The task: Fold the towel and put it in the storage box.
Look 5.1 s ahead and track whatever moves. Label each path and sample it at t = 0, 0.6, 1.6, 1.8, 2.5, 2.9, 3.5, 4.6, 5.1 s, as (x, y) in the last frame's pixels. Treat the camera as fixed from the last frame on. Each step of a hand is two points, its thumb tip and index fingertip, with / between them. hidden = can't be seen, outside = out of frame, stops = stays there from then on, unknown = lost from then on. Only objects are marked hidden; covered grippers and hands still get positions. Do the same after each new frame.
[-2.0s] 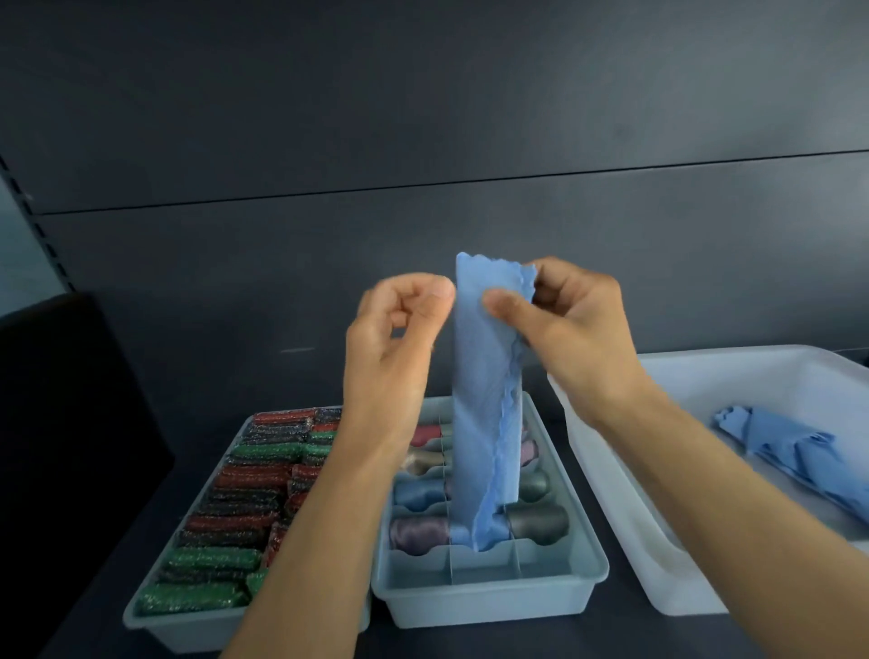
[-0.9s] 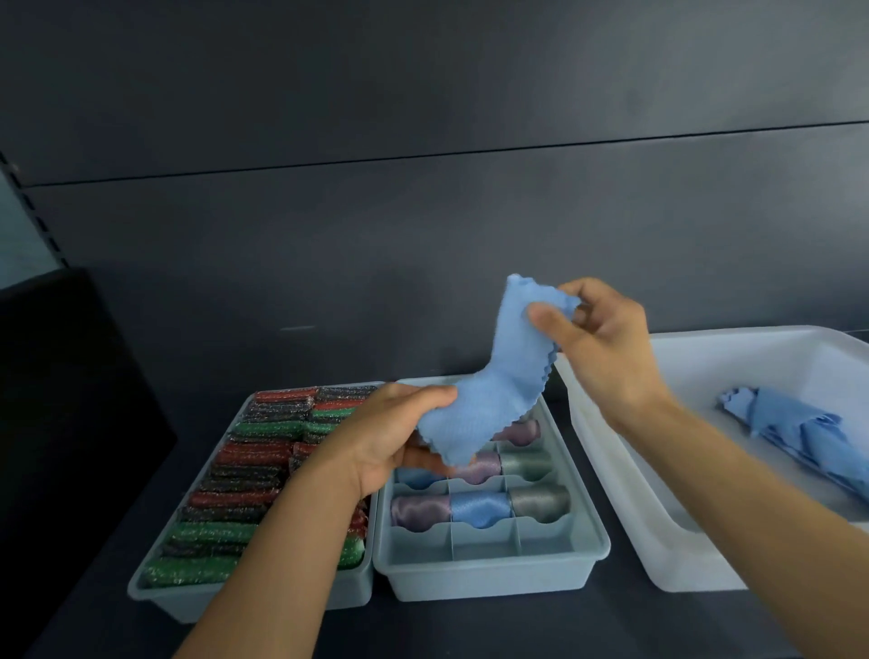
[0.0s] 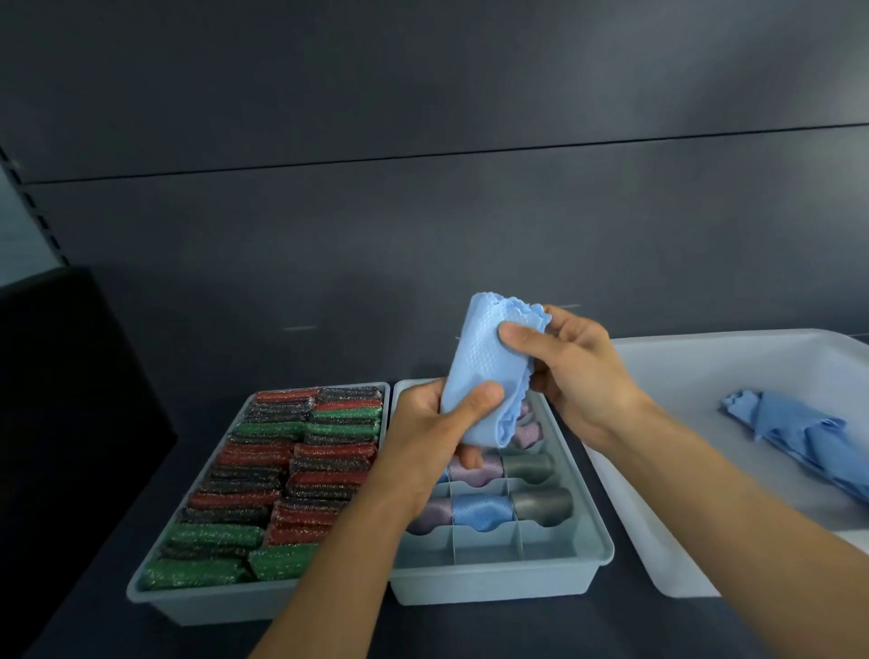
light blue towel: (489, 370) (481, 382) (441, 439) (423, 476) (413, 552) (432, 553) stops
light blue towel: (807, 433) (807, 433) (807, 433) (807, 433) (807, 433) (807, 433) (853, 480) (649, 385) (571, 334)
left hand: (501, 386)/(497, 409) (460, 364)/(472, 358) (415, 436)/(431, 432) (408, 476)/(418, 475) (387, 508)/(404, 501) (409, 489)/(419, 485) (694, 432)/(682, 414) (711, 291)/(704, 257) (588, 199)/(586, 223)
right hand: (496, 332)/(498, 328) (492, 363)/(483, 350) (466, 429)/(436, 428) (430, 482)/(429, 465) (423, 553)/(414, 538) (462, 494)/(436, 494) (777, 427)/(758, 410) (684, 271)/(698, 282) (640, 240)/(658, 246)

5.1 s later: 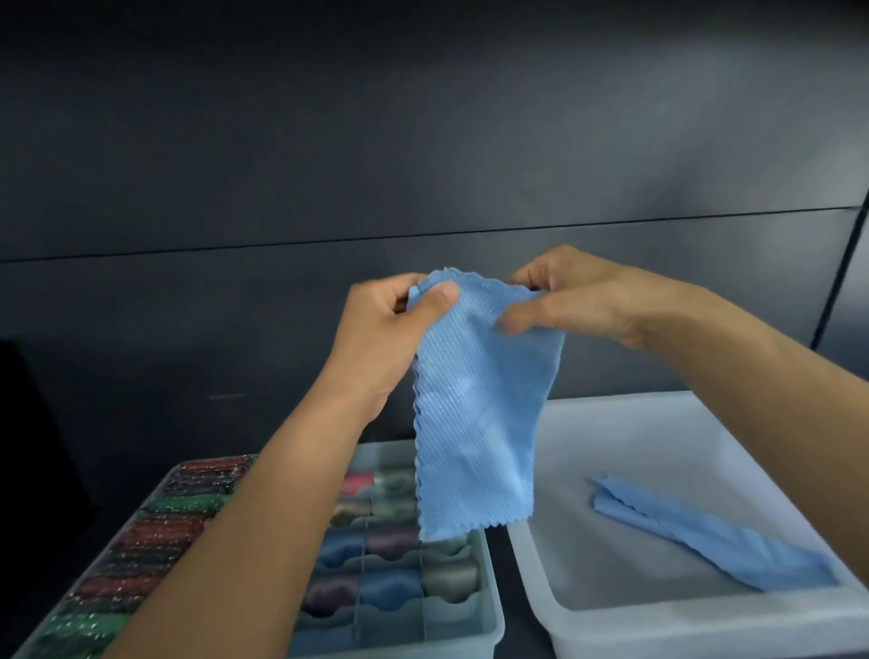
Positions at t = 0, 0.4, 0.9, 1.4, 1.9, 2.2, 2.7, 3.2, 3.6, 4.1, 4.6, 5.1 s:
light blue towel: (478, 401) (444, 408) (424, 399) (455, 387) (460, 424) (431, 395) (441, 412) (432, 441) (420, 447) (377, 456) (354, 533) (351, 622)
left hand: (450, 290)/(453, 308) (406, 296)/(396, 302) (393, 273)/(421, 292) (433, 444)/(447, 466) (414, 408)/(428, 427) (404, 381)/(433, 396) (456, 445)/(450, 441) (415, 409)/(424, 408) (412, 425)/(425, 422) (370, 457)/(383, 440) (355, 559)/(362, 522) (340, 643)/(346, 612)
right hand: (497, 324)/(519, 328) (458, 295)/(473, 312) (432, 308)/(434, 309) (495, 292)/(490, 287) (471, 365)/(467, 373) (415, 425)/(418, 398) (450, 371)/(445, 368) (438, 410)/(424, 397) (448, 411)/(412, 406) (406, 454)/(391, 435) (383, 540)/(379, 516) (386, 613)/(381, 597)

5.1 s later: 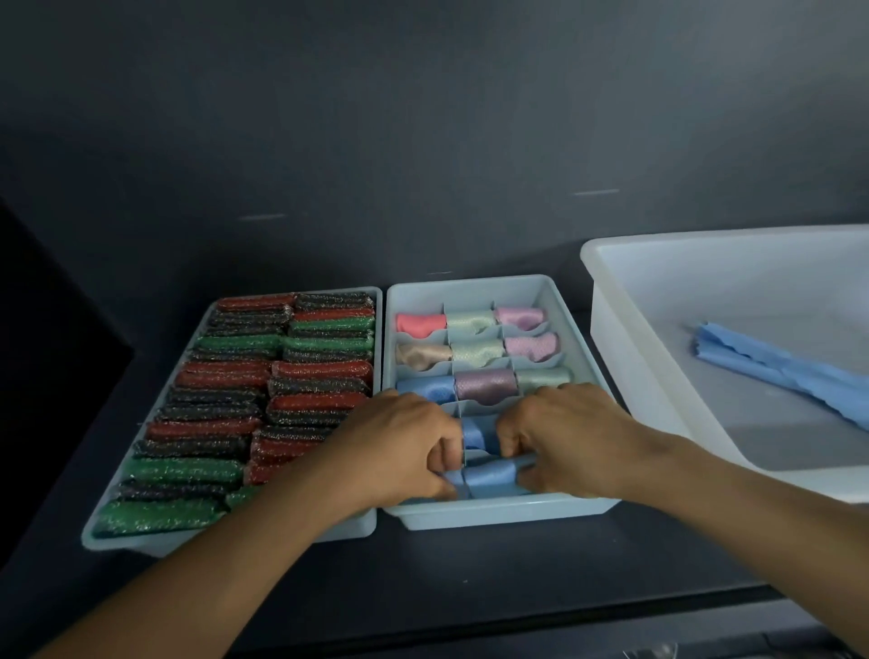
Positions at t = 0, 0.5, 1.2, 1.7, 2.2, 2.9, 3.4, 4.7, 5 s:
light blue towel: (494, 476) (493, 485) hidden hidden (556, 490) stops
light blue towel: (793, 374) (793, 374) (803, 380) (734, 324) (706, 304) (675, 323) (691, 326) (661, 221) (688, 209)
left hand: (465, 488)/(464, 459) (453, 478)/(462, 459) (728, 367)/(714, 333) (704, 250)/(685, 242) (700, 236)/(727, 220) (695, 259)/(711, 193) (702, 242)/(720, 171) (689, 28)/(657, 58) (781, 55)/outside
right hand: (512, 461)/(500, 445) (507, 477)/(497, 477) (733, 358)/(741, 320) (723, 281)/(782, 279) (706, 307)/(735, 272) (756, 250)/(746, 256) (709, 239)/(715, 212) (736, 32)/(769, 61) outside/(730, 35)

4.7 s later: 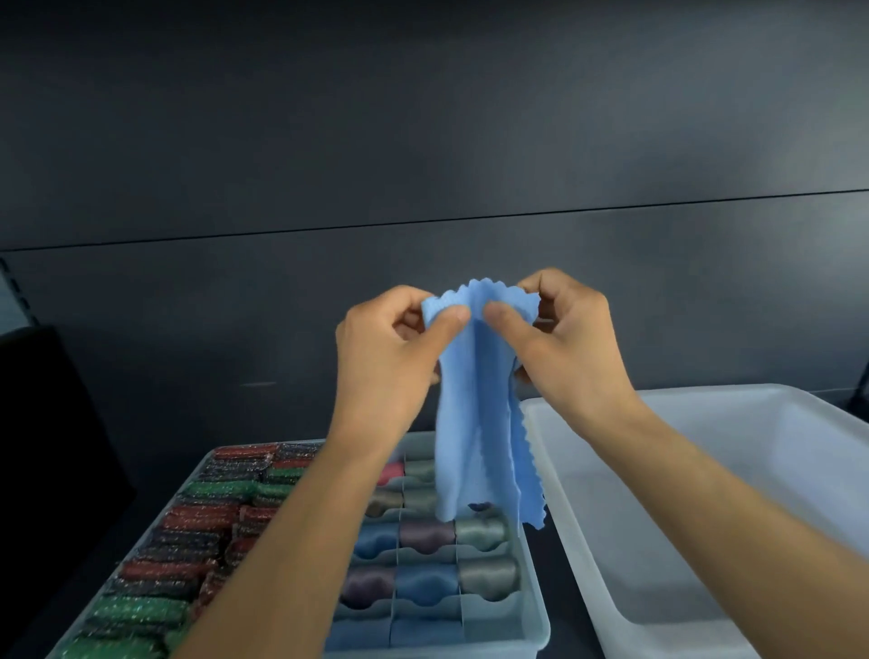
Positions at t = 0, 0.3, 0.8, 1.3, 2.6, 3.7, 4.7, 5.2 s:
light blue towel: (482, 405) (487, 401) (489, 414) (522, 388) (446, 395) (465, 392) (460, 428) (443, 480)
left hand: (460, 307)/(449, 320) (500, 325)/(490, 297) (486, 351)/(482, 331) (450, 445)/(454, 461) (443, 369)/(453, 370) (467, 361)/(468, 370) (450, 416)/(455, 405) (438, 476)/(429, 475)
right hand: (492, 306)/(515, 319) (522, 263)/(479, 312) (478, 334)/(473, 314) (578, 326)/(570, 328) (491, 379)/(495, 379) (460, 386)/(457, 387) (463, 415)/(456, 406) (456, 473)/(444, 473)

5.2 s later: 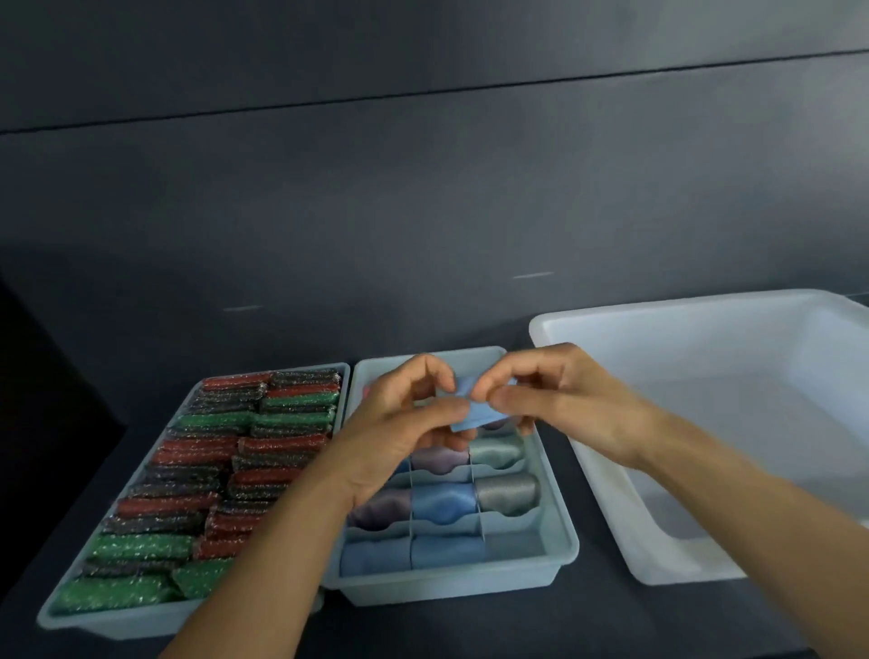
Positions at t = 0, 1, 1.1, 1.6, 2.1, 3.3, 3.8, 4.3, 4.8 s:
light blue towel: (475, 405) (530, 540) (520, 541) (501, 549) (518, 541) stops
left hand: (465, 401)/(455, 400) (524, 542)/(532, 526) (492, 516)/(498, 502) (385, 557)/(395, 538) (398, 501)/(383, 492) (395, 456)/(385, 445) (400, 423)/(389, 415) (401, 428)/(385, 423) (324, 420)/(331, 387)
right hand: (487, 397)/(474, 398) (521, 468)/(506, 466) (518, 487)/(504, 492) (520, 534)/(526, 532) (437, 504)/(439, 491) (434, 444)/(435, 441) (433, 426)/(444, 418) (432, 431)/(437, 420) (366, 416)/(356, 397)

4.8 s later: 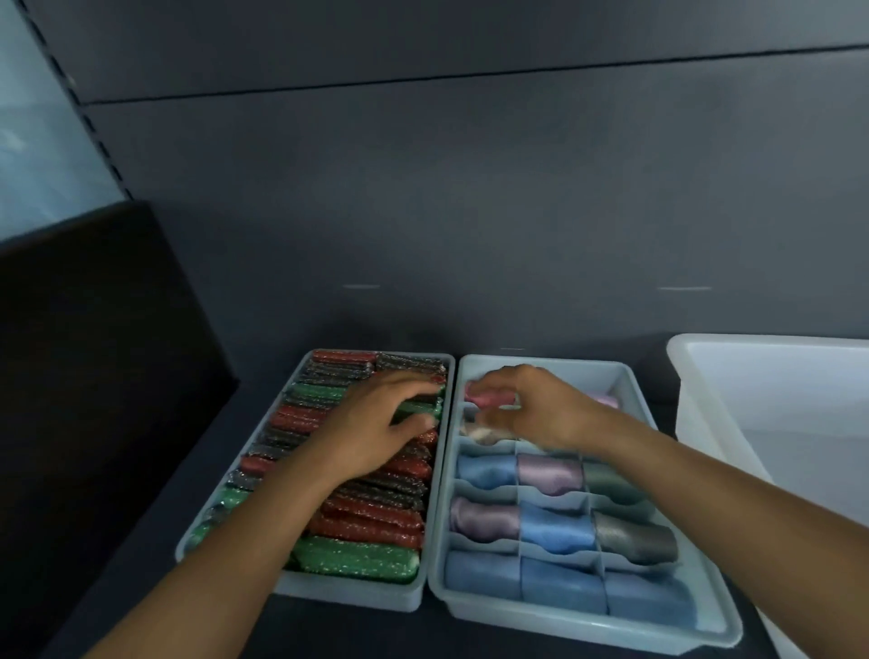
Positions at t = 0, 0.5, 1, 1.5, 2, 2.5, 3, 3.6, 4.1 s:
left hand: (433, 415)/(441, 381) (338, 397)/(345, 392) (349, 385)/(353, 349) (307, 451)/(334, 404) (311, 486)/(341, 436) (277, 524)/(282, 505) (280, 514)/(281, 514) (242, 578)/(284, 480) (248, 578)/(279, 478)
right hand: (475, 417)/(464, 395) (390, 397)/(376, 393) (371, 392)/(392, 356) (362, 458)/(354, 439) (319, 494)/(306, 481) (331, 527)/(325, 506) (336, 513)/(316, 512) (316, 566)/(322, 562) (357, 552)/(336, 538)

